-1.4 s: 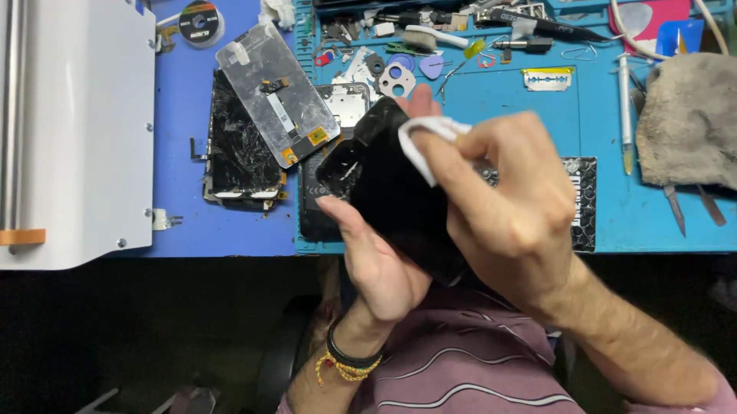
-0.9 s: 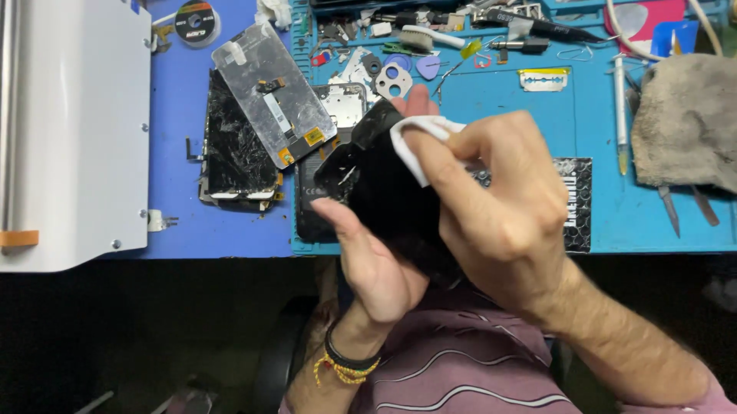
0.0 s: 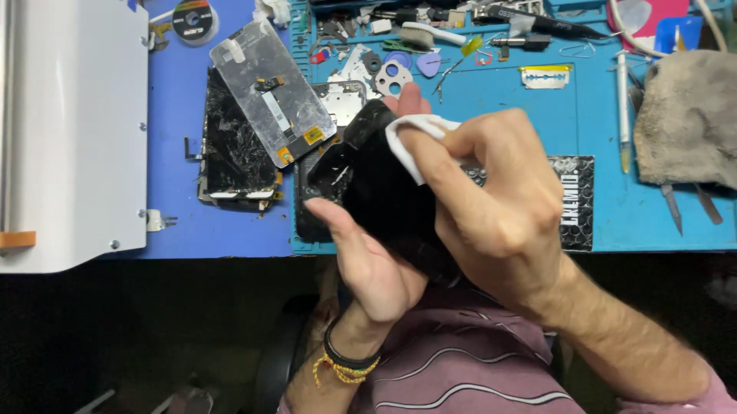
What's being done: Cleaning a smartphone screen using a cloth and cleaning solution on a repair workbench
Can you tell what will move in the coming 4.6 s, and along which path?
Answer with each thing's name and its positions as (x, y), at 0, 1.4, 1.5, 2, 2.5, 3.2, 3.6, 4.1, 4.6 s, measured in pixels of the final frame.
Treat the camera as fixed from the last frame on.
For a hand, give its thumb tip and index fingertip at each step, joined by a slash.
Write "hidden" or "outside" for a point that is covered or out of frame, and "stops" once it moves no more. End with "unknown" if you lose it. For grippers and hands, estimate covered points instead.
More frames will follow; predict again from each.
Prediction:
black phone screen panel: (387, 195) (379, 195) (371, 191) (377, 181) (398, 180) (403, 173) (483, 186) stops
white cleaning cloth: (412, 138) (416, 156) (429, 184) (428, 221) (418, 209) (605, 261) (566, 211) (625, 207) (414, 211)
left hand: (309, 195)/(394, 105) (319, 189)/(398, 108) (320, 185)/(403, 106) (291, 174)/(366, 86) (329, 171)/(438, 99) (314, 143)/(397, 64) (390, 164)/(434, 108) (375, 240)/(371, 170) (346, 239)/(329, 250)
right hand: (435, 148)/(412, 138) (442, 165)/(420, 152) (443, 186)/(423, 169) (431, 240)/(428, 226) (434, 237)/(414, 213) (600, 265)/(578, 264) (574, 214)/(552, 201) (628, 225)/(592, 217) (439, 182)/(430, 167)

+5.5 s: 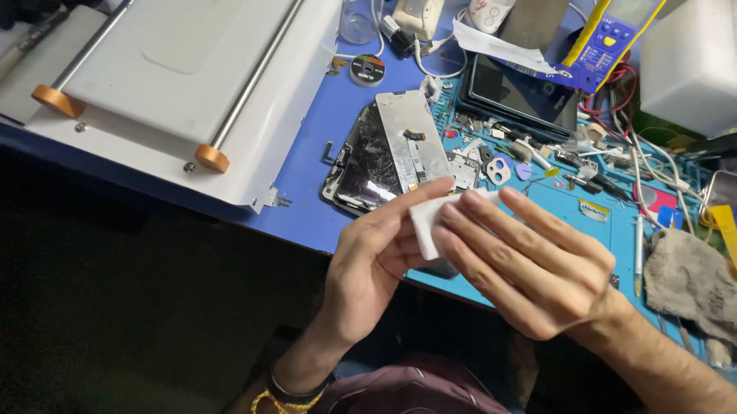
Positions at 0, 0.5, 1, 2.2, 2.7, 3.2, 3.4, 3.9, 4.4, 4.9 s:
black phone screen panel: (542, 269) (542, 269) (542, 269) (542, 269) (542, 269) (542, 269) (542, 269) (550, 270) (556, 278) (571, 280)
white cleaning cloth: (440, 221) (356, 192) (333, 163) (330, 164) (354, 167) (584, 313) (656, 325) (604, 318) (595, 312) (600, 313)
clear plastic spray bottle: (357, 18) outside (462, 21) hidden (363, 2) (363, 2) (363, 2) hidden hidden hidden
left hand: (397, 221)/(444, 186) (334, 191)/(333, 175) (314, 179)/(307, 138) (310, 183)/(304, 145) (332, 185)/(326, 148) (531, 312)/(516, 254) (534, 262)/(537, 243) (555, 236)/(561, 198) (576, 228)/(562, 174) (598, 235)/(593, 191)
right hand: (465, 263)/(437, 235) outside outside unknown

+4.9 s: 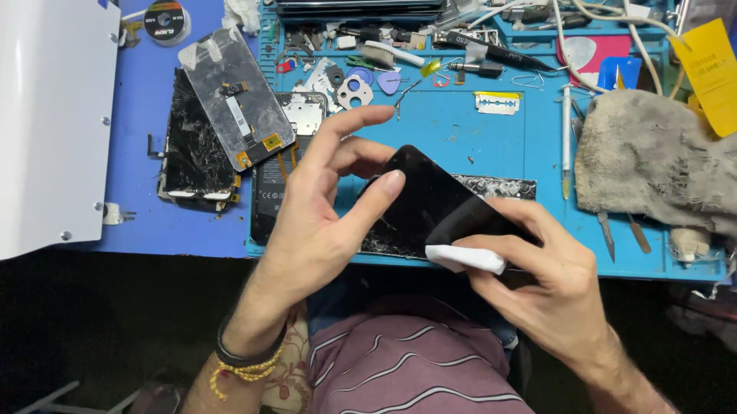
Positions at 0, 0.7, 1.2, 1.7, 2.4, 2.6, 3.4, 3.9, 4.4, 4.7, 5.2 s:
black phone screen panel: (451, 216) (435, 167) (357, 150) (370, 146) (388, 156) (386, 164) (366, 178) (355, 177) (309, 160) (318, 168) (347, 184)
white cleaning cloth: (464, 258) (478, 218) (531, 203) (398, 234) (392, 226) (376, 177) (375, 161) (345, 142) (339, 188) (336, 163) (343, 147)
left hand: (395, 178)/(388, 114) (355, 185)/(456, 154) (258, 139)/(375, 69) (290, 145)/(412, 95) (317, 167)/(446, 127) (321, 168)/(420, 129) (288, 174)/(372, 108) (270, 176)/(360, 108) (227, 179)/(331, 86) (230, 183)/(333, 86) (268, 187)/(348, 125)
right hand: (470, 259)/(461, 246) (470, 230)/(467, 205) (501, 192)/(523, 178) (410, 255)/(393, 220) (421, 269)/(386, 234) (414, 236)/(376, 191) (401, 224)/(358, 181) (373, 220)/(333, 171) (377, 233)/(337, 190) (362, 236)/(330, 186) (376, 234)/(333, 176)

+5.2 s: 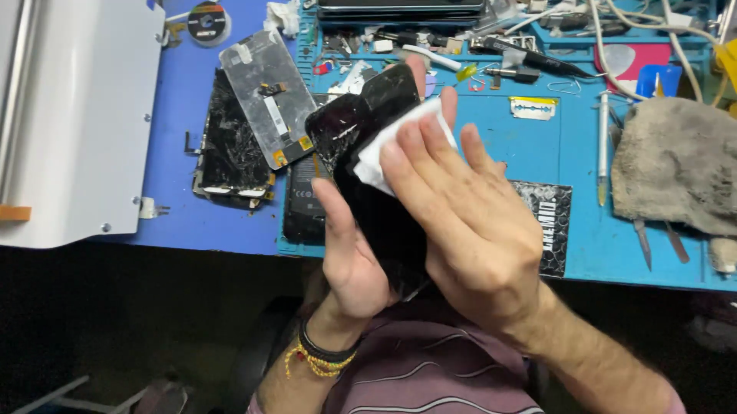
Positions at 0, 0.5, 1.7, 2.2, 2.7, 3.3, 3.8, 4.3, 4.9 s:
black phone screen panel: (380, 184) (372, 171) (369, 174) (354, 150) (341, 139) (344, 152) (291, 146) (327, 137) (333, 147)
white cleaning cloth: (398, 144) (350, 173) (377, 141) (360, 163) (336, 213) (321, 141) (338, 234) (316, 157) (341, 163)
left hand: (313, 184)/(391, 124) (327, 194)/(366, 150) (324, 186)/(362, 134) (297, 167)/(344, 97) (286, 148)/(356, 80) (291, 158)/(371, 83) (240, 151)/(274, 64) (266, 154)/(356, 79) (282, 169)/(330, 114)
right hand: (431, 231)/(384, 173) (401, 210)/(364, 163) (413, 194)/(369, 152) (388, 221)/(356, 176) (370, 288)/(332, 225) (353, 212)/(319, 164) (371, 270)/(330, 226) (352, 230)/(313, 181) (376, 192)/(339, 153)

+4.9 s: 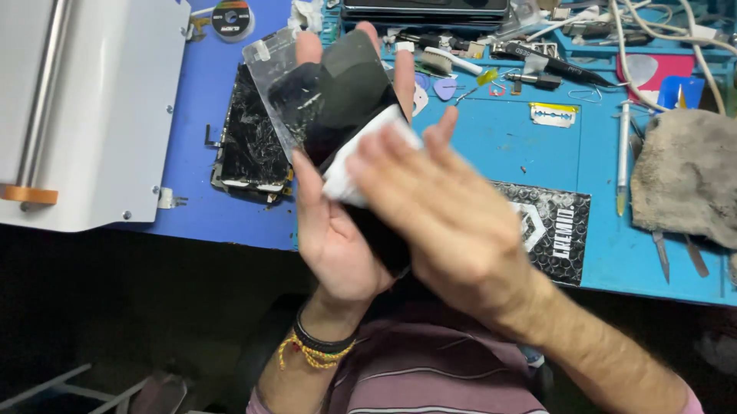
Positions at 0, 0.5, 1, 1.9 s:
black phone screen panel: (357, 140) (377, 159) (378, 144) (355, 132)
white cleaning cloth: (368, 155) (400, 97) (350, 156) (359, 188)
left hand: (306, 161)/(356, 107) (327, 184)/(336, 139) (327, 178)/(368, 121) (295, 144)/(367, 86)
right hand: (403, 186)/(367, 145) (408, 180)/(369, 131) (378, 201)/(353, 148) (387, 248)/(354, 205)

